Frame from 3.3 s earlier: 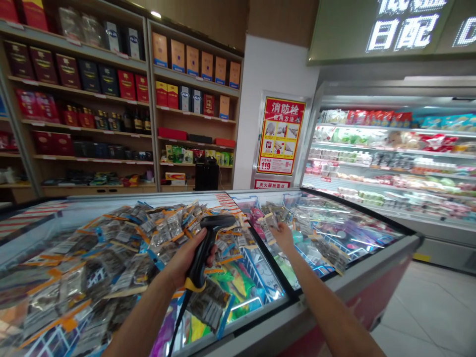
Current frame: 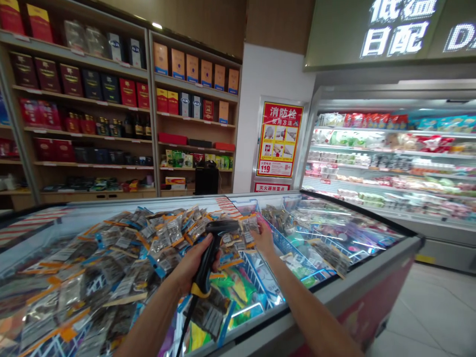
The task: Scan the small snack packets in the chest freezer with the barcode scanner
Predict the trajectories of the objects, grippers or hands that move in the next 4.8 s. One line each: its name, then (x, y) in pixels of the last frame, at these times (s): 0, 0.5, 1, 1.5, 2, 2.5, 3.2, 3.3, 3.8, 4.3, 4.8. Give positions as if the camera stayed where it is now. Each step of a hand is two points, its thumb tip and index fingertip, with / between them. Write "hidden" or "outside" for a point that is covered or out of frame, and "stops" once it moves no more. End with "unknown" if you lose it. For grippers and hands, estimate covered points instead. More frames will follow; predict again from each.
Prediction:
small clear snack packet: (332, 258) (332, 258) (325, 258) (260, 228) (255, 223) (255, 224) (244, 231) (242, 232) hidden hidden hidden
orange-edged snack packet: hidden hidden hidden hidden hidden hidden (321, 252) (321, 252) (304, 245) (252, 220) (252, 221)
right hand: (251, 230)/(253, 221) (255, 226)/(260, 219) (322, 245)/(330, 246) (267, 223)/(269, 225) (266, 225)/(267, 225) (266, 225)/(267, 225) (257, 229)/(262, 227) (279, 230)/(285, 228) (302, 235)/(311, 237) (261, 216)/(264, 217) (261, 216)/(265, 219)

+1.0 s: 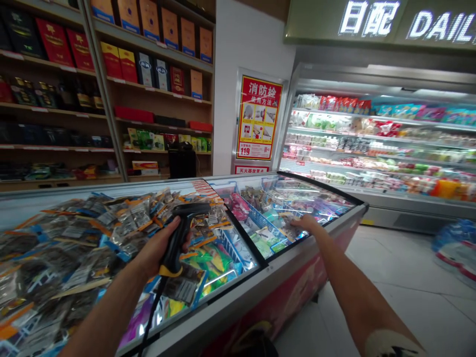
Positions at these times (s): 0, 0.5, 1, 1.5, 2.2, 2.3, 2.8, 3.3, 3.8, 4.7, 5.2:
small clear snack packet: (291, 228) (231, 206) (226, 202) (225, 203) (215, 210) (214, 212) hidden hidden hidden hidden hidden
orange-edged snack packet: hidden hidden hidden hidden (289, 223) (289, 223) (274, 219) (225, 200) (225, 201) (230, 209) (232, 212)
right hand: (290, 218)/(296, 218) (242, 202)/(243, 204) (240, 204)/(241, 205) (240, 204)/(241, 204) (232, 209)/(237, 206) (253, 208)/(259, 206) (274, 211)/(282, 212) (235, 196)/(238, 197) (235, 196)/(239, 199) unknown

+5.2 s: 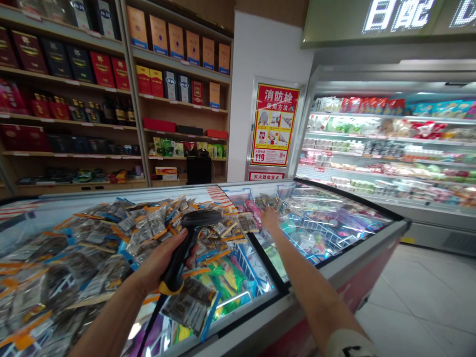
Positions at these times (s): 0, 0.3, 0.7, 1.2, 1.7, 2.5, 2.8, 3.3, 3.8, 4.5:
black and yellow barcode scanner: (183, 250) (184, 248) (185, 248) (181, 254) (181, 254) (186, 258) (187, 257) (185, 256) (186, 255) (176, 242)
blue-edged snack packet: hidden hidden (282, 222) (263, 213) (248, 203) (242, 203) (241, 204) (241, 202) (238, 204) (212, 211)
left hand: (190, 232)/(196, 245) (191, 230)/(197, 243) (191, 232)/(197, 246) (187, 231)/(194, 246) (185, 232)/(195, 249) (193, 237)/(203, 251) (193, 236)/(201, 250) (193, 234)/(201, 248) (192, 234)/(200, 247) (175, 224)/(185, 236)
right hand: (263, 211)/(265, 209) (289, 216)/(290, 211) (282, 223)/(283, 219) (266, 210)/(267, 212) (252, 204)/(252, 199) (246, 203)/(249, 198) (246, 204)/(247, 198) (246, 204)/(246, 196) (242, 205)/(243, 201) (221, 210)/(223, 205)

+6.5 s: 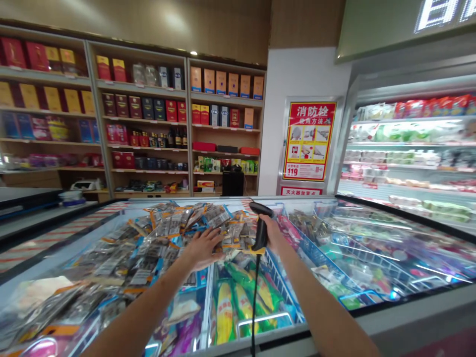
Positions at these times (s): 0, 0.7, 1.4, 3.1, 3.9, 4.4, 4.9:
black and yellow barcode scanner: hidden (287, 246) (279, 243) (232, 268) (211, 251) (206, 249) (210, 254)
small clear snack packet: (234, 234) (240, 236) (252, 248) (283, 220) (323, 241) hidden hidden
small clear snack packet: hidden hidden hidden hidden (246, 250) (243, 251) (269, 227)
left hand: (224, 253)/(225, 238) (238, 236)/(239, 239) (256, 248)/(257, 253) (240, 248)/(246, 264) (219, 234)/(222, 248) (214, 233)/(221, 244) (219, 236)/(225, 248)

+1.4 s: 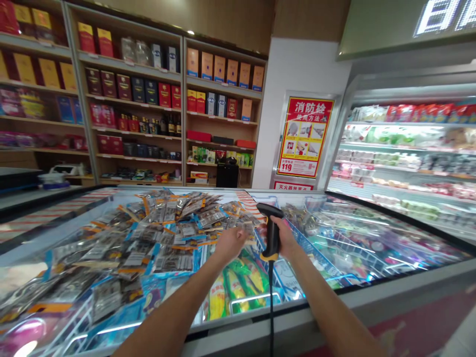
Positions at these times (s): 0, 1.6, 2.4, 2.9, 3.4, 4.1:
black and yellow barcode scanner: (272, 230) (227, 250) (207, 234) (202, 232) (206, 237) (209, 237)
small clear snack packet: (246, 234) (276, 210) (311, 231) hidden hidden hidden
small clear snack packet: hidden hidden (242, 234) (238, 235) (263, 215) (265, 212)
left hand: (250, 234)/(250, 239) (236, 231)/(241, 247) (215, 219)/(218, 232) (210, 217)/(217, 229) (215, 220)/(221, 232) (216, 220)/(223, 231)
right hand: (269, 216)/(264, 221) (279, 210)/(279, 206) (320, 235)/(318, 233) (241, 233)/(256, 233) (266, 218)/(270, 215) (266, 218)/(273, 216)

